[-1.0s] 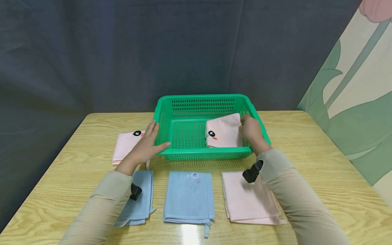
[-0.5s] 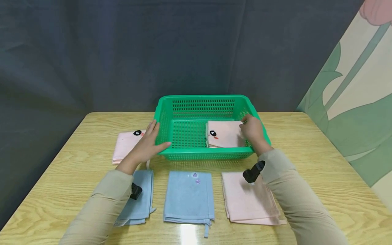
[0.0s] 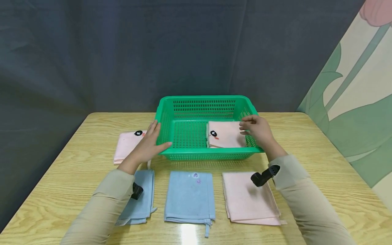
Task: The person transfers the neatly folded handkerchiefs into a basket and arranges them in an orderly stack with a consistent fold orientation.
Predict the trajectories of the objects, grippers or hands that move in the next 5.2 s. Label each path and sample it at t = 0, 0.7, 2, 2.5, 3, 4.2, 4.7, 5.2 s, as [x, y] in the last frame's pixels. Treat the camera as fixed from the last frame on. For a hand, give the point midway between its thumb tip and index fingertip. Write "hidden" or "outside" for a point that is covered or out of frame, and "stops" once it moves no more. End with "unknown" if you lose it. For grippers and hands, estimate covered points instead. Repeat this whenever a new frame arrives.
right hand: [246, 121] [249, 126] [263, 149] [268, 160] [268, 167] [270, 181] [268, 178] [266, 178]

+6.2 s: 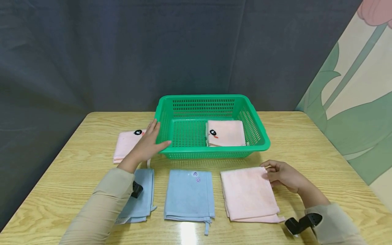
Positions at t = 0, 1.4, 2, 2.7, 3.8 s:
plain pink handkerchief: [249, 194] [250, 185] [250, 177] [248, 169] [244, 143]
right hand: [265, 173] [271, 166] [273, 161] [272, 153] [274, 126]

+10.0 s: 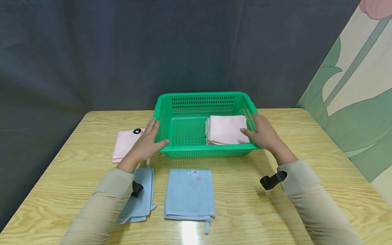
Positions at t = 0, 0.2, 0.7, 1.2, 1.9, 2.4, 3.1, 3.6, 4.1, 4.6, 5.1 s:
right hand: [251, 120] [252, 122] [254, 129] [255, 129] unknown

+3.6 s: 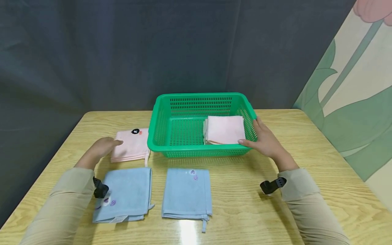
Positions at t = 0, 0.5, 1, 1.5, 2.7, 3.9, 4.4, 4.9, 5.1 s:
pink handkerchief with cartoon eye: [130, 145] [130, 145] [130, 145] [131, 145] [134, 141] [127, 129] [123, 122] [122, 111] [122, 107]
left hand: [122, 140] [122, 147] [120, 149] [119, 148] [125, 136] [122, 119] [118, 111] [116, 99] [116, 96]

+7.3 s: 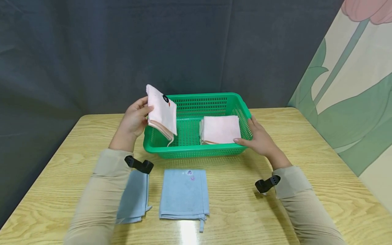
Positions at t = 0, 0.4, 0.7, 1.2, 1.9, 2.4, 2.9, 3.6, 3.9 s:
pink handkerchief with cartoon eye: [162, 114] [171, 117] [175, 119] [184, 121] [192, 124] [191, 126] [186, 129] [184, 133] [183, 134]
left hand: [158, 101] [167, 105] [172, 107] [182, 109] [189, 112] [188, 116] [177, 122] [174, 132] [174, 134]

